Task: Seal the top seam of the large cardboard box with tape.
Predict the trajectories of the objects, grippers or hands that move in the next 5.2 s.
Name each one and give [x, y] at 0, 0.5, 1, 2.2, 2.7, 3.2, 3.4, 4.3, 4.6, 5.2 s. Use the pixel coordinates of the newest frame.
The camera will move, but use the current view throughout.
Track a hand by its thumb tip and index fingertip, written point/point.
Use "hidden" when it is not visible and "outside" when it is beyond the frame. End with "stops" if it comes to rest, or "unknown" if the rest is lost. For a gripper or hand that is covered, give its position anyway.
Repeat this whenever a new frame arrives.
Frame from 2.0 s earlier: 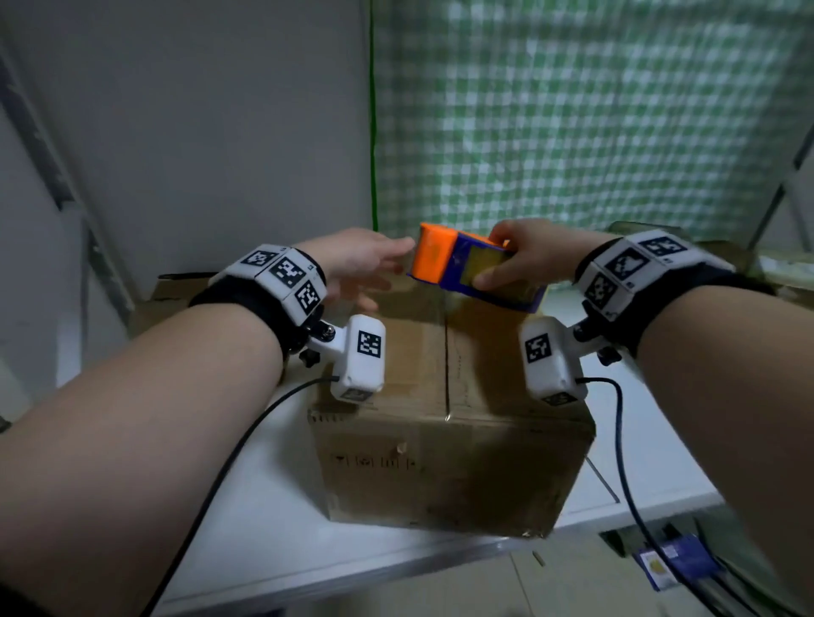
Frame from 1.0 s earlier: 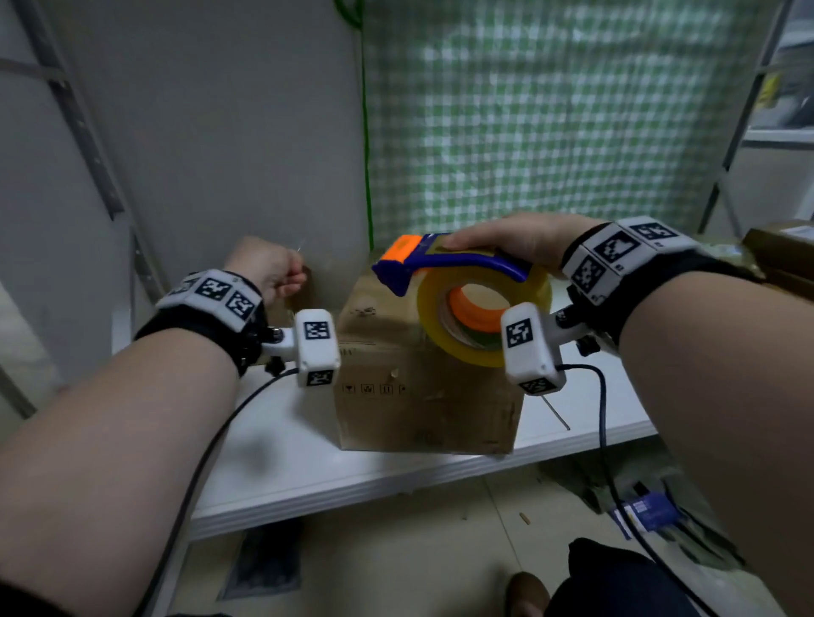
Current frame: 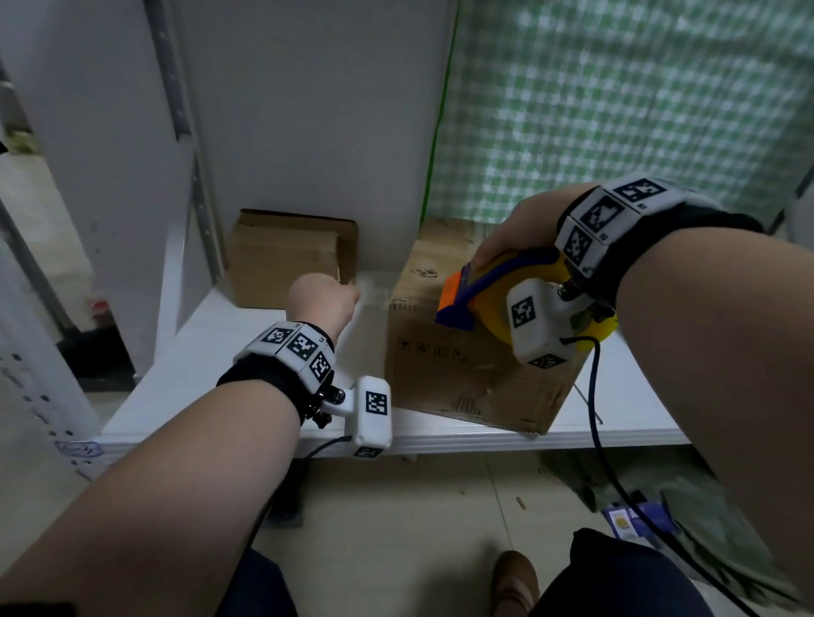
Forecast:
orange and blue tape dispenser: [506, 290] [479, 298] [469, 299] [525, 294] [644, 313] [636, 328] [635, 330] [677, 393] [647, 399] [544, 407]
large cardboard box with red lettering: [473, 343] [473, 343] [473, 343] [473, 343] [473, 343] [473, 343] [473, 343] [473, 343] [473, 343] [468, 302]
left hand: [352, 298]/[341, 308] [367, 324]/[369, 332] [367, 313]/[372, 330] [417, 323]/[423, 310] [414, 336]/[436, 296] [454, 333]/[452, 303] [522, 358]/[537, 287] [549, 372]/[538, 289] [607, 358]/[543, 297] [503, 318]/[468, 280]
right hand: [472, 263]/[513, 266] [478, 254]/[497, 247] [477, 256]/[492, 265] [542, 247]/[508, 236] [655, 273]/[602, 242] [643, 287]/[594, 264] [643, 289]/[595, 265] [715, 373]/[662, 322] [678, 378]/[633, 327] [565, 407]/[558, 345]

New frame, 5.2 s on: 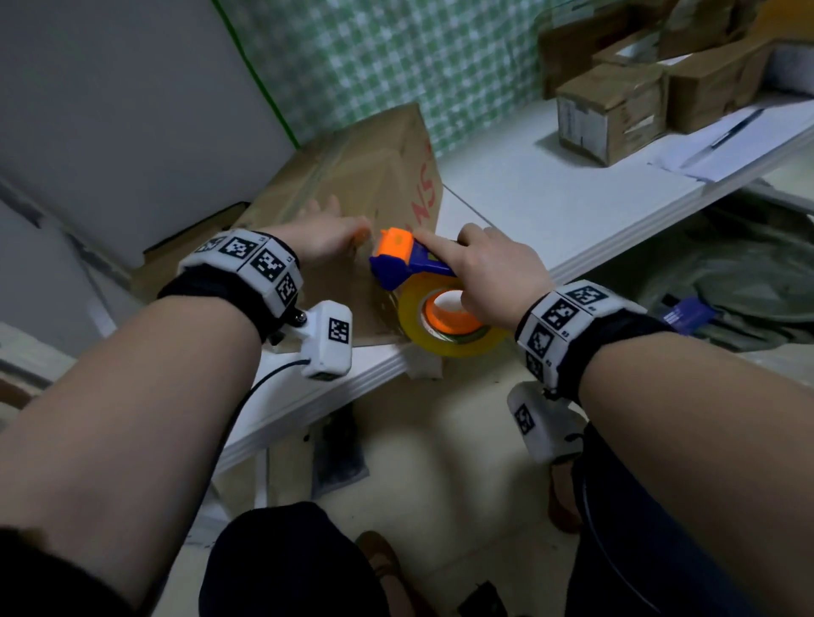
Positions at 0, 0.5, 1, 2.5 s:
orange and blue tape dispenser: [439, 290] [466, 304] [466, 324] [449, 290]
large cardboard box with red lettering: [350, 223] [355, 223] [358, 221] [333, 223]
left hand: [366, 223]/[325, 202] [365, 226]/[324, 200] [380, 239]/[326, 210] [382, 273]/[366, 194]
right hand: [462, 278]/[419, 221] [478, 304]/[453, 234] [473, 294]/[440, 270] [443, 252]/[442, 249]

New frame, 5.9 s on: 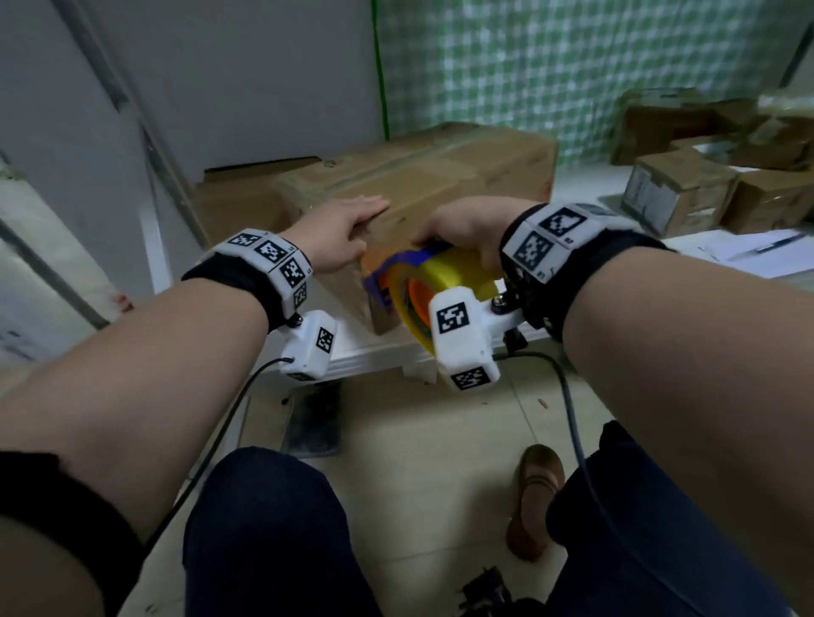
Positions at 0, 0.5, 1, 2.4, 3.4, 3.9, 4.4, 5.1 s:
orange and blue tape dispenser: hidden hidden [470, 248] [476, 154] stops
large cardboard box with red lettering: [426, 204] [413, 214] [411, 210] [424, 235] [419, 239] [419, 239] [439, 229] [421, 231]
left hand: [361, 244]/[387, 197] [354, 236]/[373, 194] [324, 242]/[383, 196] [484, 238]/[486, 211] [463, 216]/[462, 216] [461, 214]/[458, 216] [389, 222]/[390, 183] [404, 211]/[389, 219]

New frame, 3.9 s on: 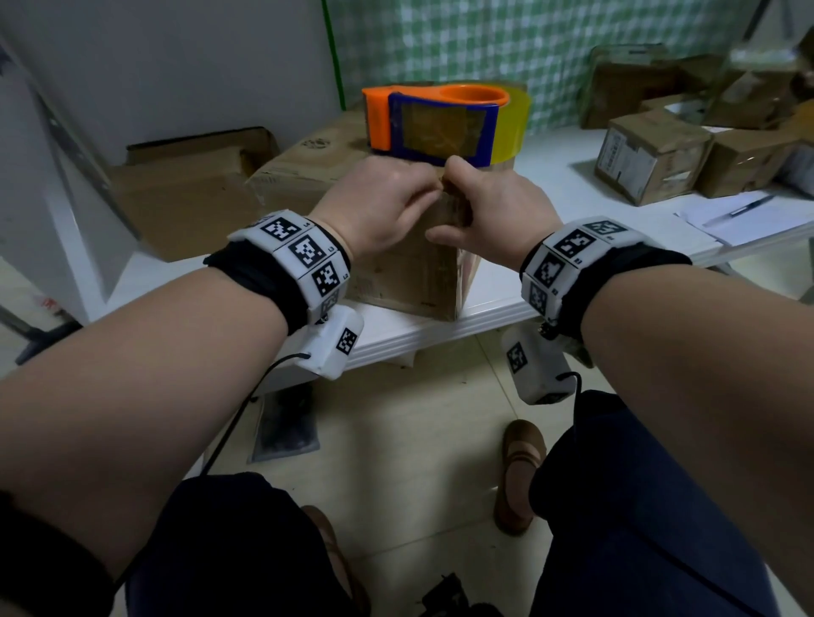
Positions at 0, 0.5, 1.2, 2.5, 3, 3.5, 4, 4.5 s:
large cardboard box with red lettering: [388, 223] [410, 210] [390, 213] [383, 213] stops
left hand: [436, 191]/[431, 193] [351, 203]/[349, 156] [369, 190]/[351, 201] [318, 239]/[315, 175] [307, 209]/[324, 183] [317, 161]/[308, 200] [340, 202]/[322, 193] [343, 233]/[336, 181]
right hand: [430, 235]/[454, 192] [479, 178]/[495, 174] [386, 213]/[394, 187] [331, 190]/[353, 196] [335, 198]/[346, 192] [339, 150]/[380, 190] [341, 194]/[364, 183] [373, 223]/[376, 176]

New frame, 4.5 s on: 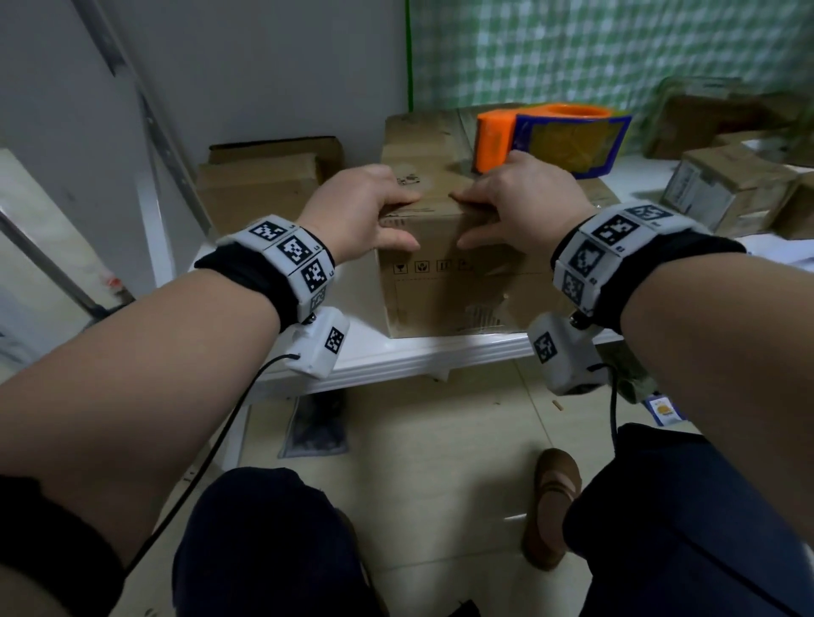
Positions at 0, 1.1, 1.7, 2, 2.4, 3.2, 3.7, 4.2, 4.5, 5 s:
orange and blue tape dispenser: [555, 137] [555, 137] [555, 137] [555, 137] [555, 137] [555, 137] [555, 137] [554, 132] [653, 76] [687, 103]
large cardboard box with red lettering: [471, 229] [489, 234] [489, 229] [488, 230] [474, 229] [467, 237] [462, 225] [479, 217] [552, 199] [598, 177]
left hand: [422, 245]/[418, 194] [559, 197]/[530, 201] [601, 198]/[577, 192] [600, 197]/[574, 190] [601, 225]/[565, 193] [515, 222]/[506, 188] [406, 221]/[384, 177] [424, 220]/[416, 169] [520, 192]/[510, 145] [583, 167]/[566, 128]
right hand: [453, 238]/[456, 193] [598, 190]/[574, 189] [582, 226]/[573, 187] [580, 227]/[573, 186] [570, 258]/[571, 190] [573, 208]/[572, 186] [582, 181]/[579, 189] [547, 163]/[578, 124] [628, 121]/[668, 78] [660, 134]/[695, 109]

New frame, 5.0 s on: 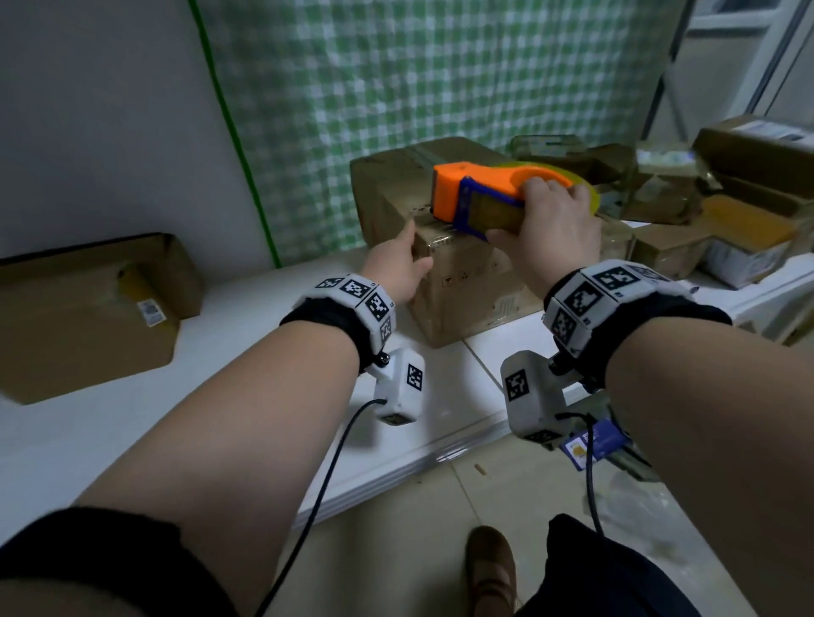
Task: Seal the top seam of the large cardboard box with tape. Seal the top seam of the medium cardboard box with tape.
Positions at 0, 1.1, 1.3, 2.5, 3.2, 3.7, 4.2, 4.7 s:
orange and blue tape dispenser: [506, 198] [264, 284] [285, 307] [363, 349] [363, 349] [363, 349] [365, 339] [341, 337]
large cardboard box with red lettering: [464, 244] [463, 227] stops
medium plain cardboard box: [79, 328] [63, 327] [69, 329] [206, 400] [230, 405] [229, 410] [231, 409] [237, 408]
left hand: [429, 257]/[407, 215] [102, 336]/[77, 273] [109, 333]/[89, 286] [107, 375]/[124, 348] [126, 391]/[140, 350] [184, 385]/[181, 339] [247, 414]/[242, 340] [249, 413]/[228, 332]
right hand: [491, 228]/[519, 199] [262, 306]/[293, 291] [287, 326]/[311, 309] [265, 337]/[276, 321] [272, 341]/[284, 306] [275, 342]/[285, 310] [346, 370]/[365, 355] [343, 329]/[374, 334]

